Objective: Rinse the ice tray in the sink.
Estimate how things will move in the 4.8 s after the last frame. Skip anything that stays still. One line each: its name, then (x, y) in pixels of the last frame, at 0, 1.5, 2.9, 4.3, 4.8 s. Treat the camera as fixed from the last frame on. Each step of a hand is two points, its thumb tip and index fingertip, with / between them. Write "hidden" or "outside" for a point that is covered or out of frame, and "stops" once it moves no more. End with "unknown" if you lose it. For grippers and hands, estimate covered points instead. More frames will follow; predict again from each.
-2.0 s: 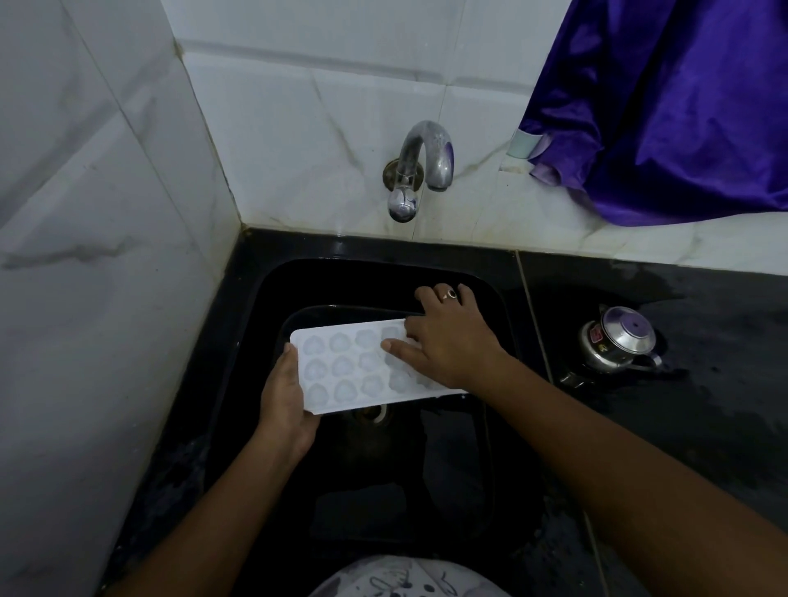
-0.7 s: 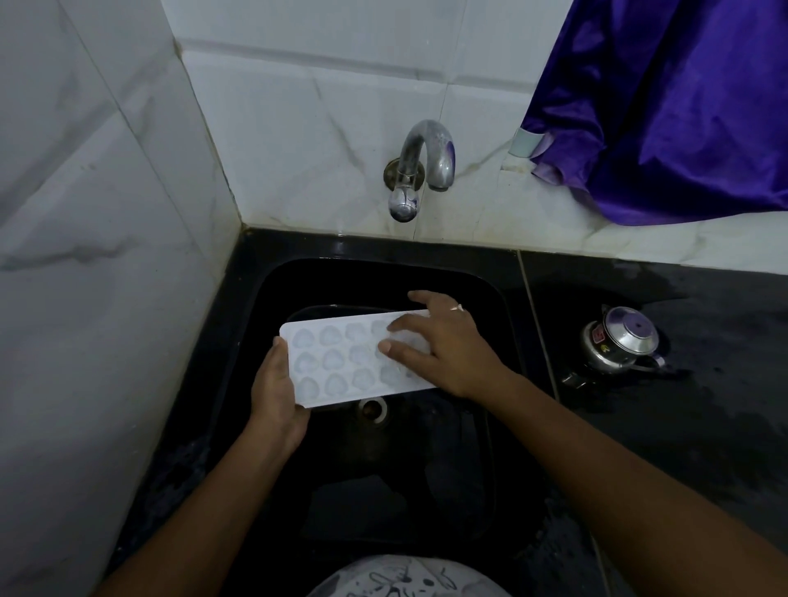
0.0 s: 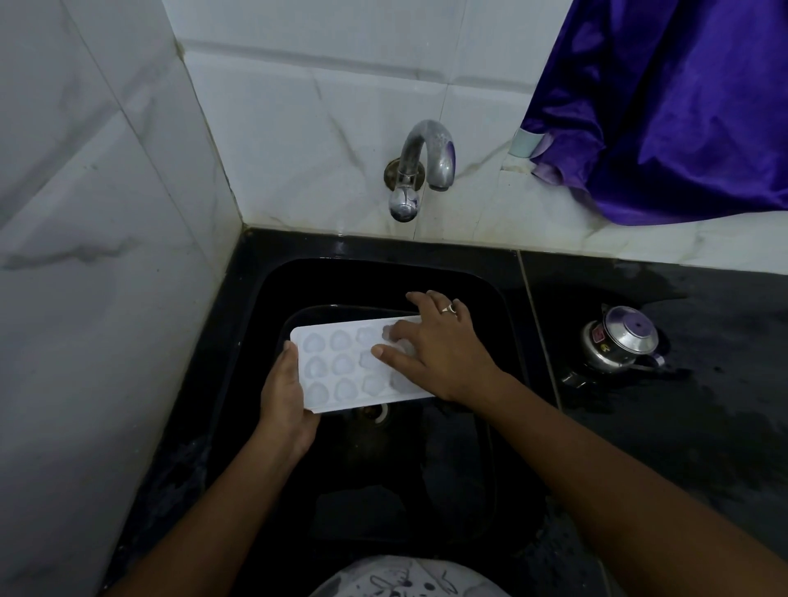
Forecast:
right hand: (377, 346)/(386, 336) (382, 348)/(395, 342) (384, 357)/(397, 351) (384, 356)/(395, 348) (382, 351)/(397, 340)

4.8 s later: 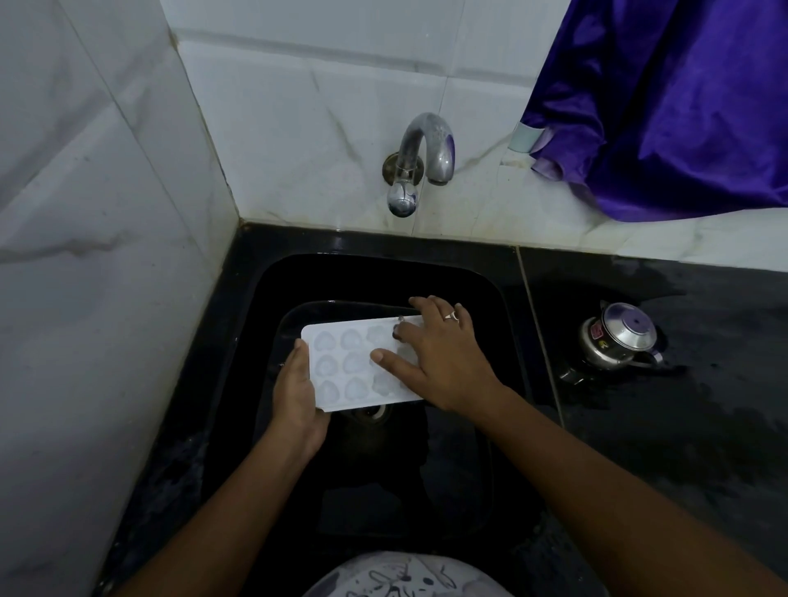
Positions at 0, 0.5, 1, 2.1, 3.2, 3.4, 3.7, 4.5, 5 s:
white plastic ice tray: (390, 361) (397, 364) (404, 362) (401, 363) (408, 366) stops
left hand: (301, 341)/(335, 345) (303, 343)/(337, 348) (312, 340)/(343, 346) (310, 342)/(342, 346) (316, 341)/(348, 348) (322, 340)/(353, 348) (320, 343)/(353, 351) stops
right hand: (380, 347)/(395, 336) (364, 359)/(376, 346) (370, 344)/(382, 342) (374, 357)/(382, 342) (361, 358)/(372, 340) (356, 353)/(366, 348) (352, 357)/(365, 350) (354, 358)/(366, 349) (353, 366)/(362, 349)

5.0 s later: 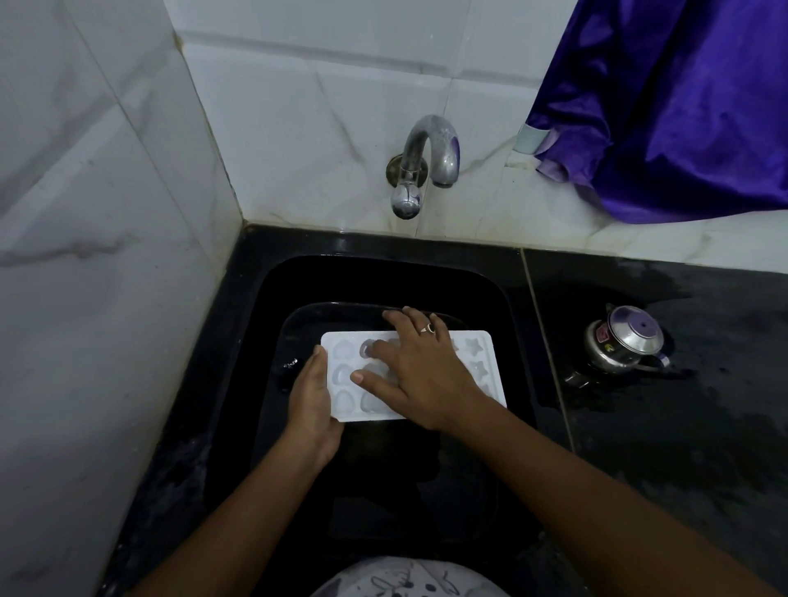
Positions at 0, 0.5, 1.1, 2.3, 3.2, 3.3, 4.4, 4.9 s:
white plastic ice tray: (411, 374) (412, 376) (412, 377) (417, 379) (419, 388) (420, 391) (420, 387) (414, 383)
left hand: (320, 348)/(353, 358) (324, 345)/(354, 353) (322, 351)/(355, 358) (333, 355)/(365, 366) (330, 357)/(365, 366) (333, 357)/(368, 366) (329, 356)/(364, 366) (326, 355)/(361, 366)
right hand: (357, 369)/(366, 352) (360, 365)/(369, 352) (353, 371)/(365, 357) (359, 367)/(373, 357) (340, 376)/(350, 367) (341, 374)/(352, 366) (335, 377)/(350, 362) (332, 386)/(345, 362)

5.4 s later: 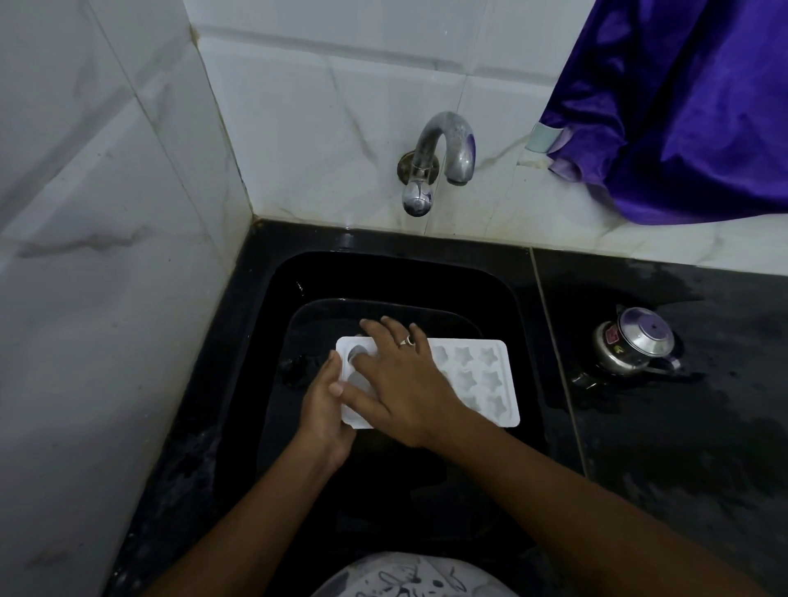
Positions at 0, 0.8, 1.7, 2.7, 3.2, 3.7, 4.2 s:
white plastic ice tray: (426, 382) (422, 380) (422, 381) (419, 376) (420, 378) (409, 367) (417, 372)
left hand: (337, 352)/(370, 361) (336, 346)/(368, 359) (333, 349)/(366, 359) (327, 351)/(363, 361) stops
right hand: (341, 373)/(355, 361) (349, 374)/(358, 358) (342, 370)/(353, 358) (333, 409)/(348, 390) (335, 399)/(349, 384) (334, 406)/(344, 379) (331, 399)/(349, 382)

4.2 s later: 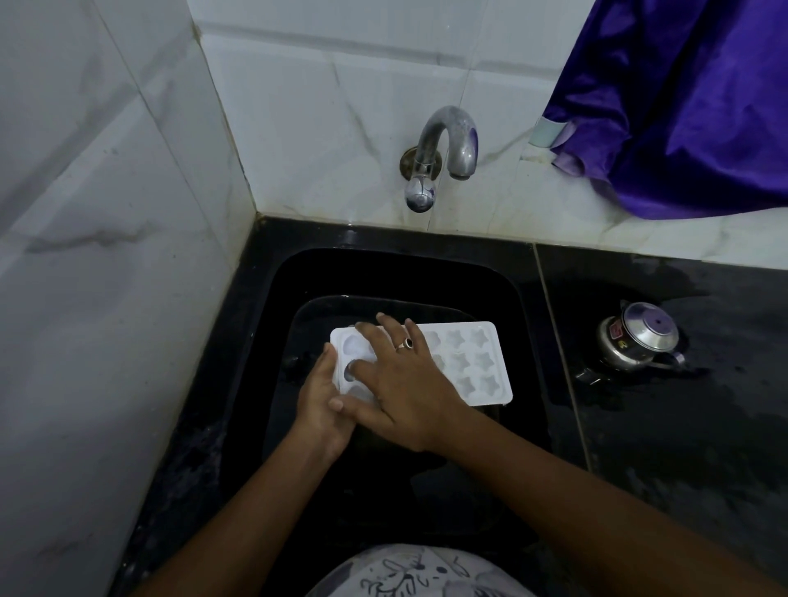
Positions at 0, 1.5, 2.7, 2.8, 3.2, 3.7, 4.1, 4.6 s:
left hand: (330, 344)/(367, 355) (324, 346)/(362, 357) (315, 344)/(355, 351) (318, 346)/(357, 352) (318, 350)/(356, 357) (316, 350)/(354, 356) stops
right hand: (335, 394)/(352, 377) (331, 401)/(349, 380) (349, 397)/(364, 372) (353, 390)/(368, 373) (352, 396)/(368, 378) stops

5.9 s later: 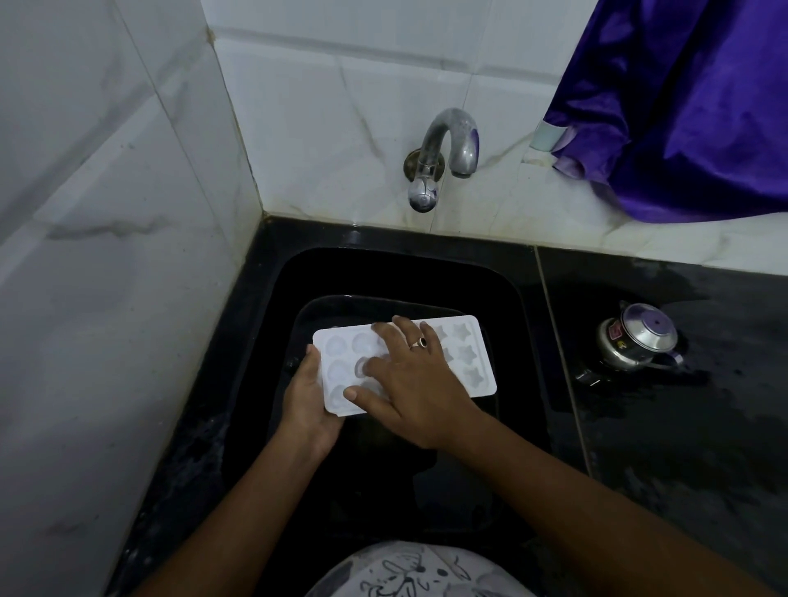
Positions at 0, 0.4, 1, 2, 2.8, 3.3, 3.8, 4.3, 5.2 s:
right hand: (351, 383)/(365, 370) (344, 388)/(362, 374) (346, 393)/(361, 376) (359, 394)/(374, 369) (363, 381)/(377, 364) (354, 391)/(376, 373) (361, 381)/(376, 367) (359, 399)/(379, 372) (361, 398)/(377, 372)

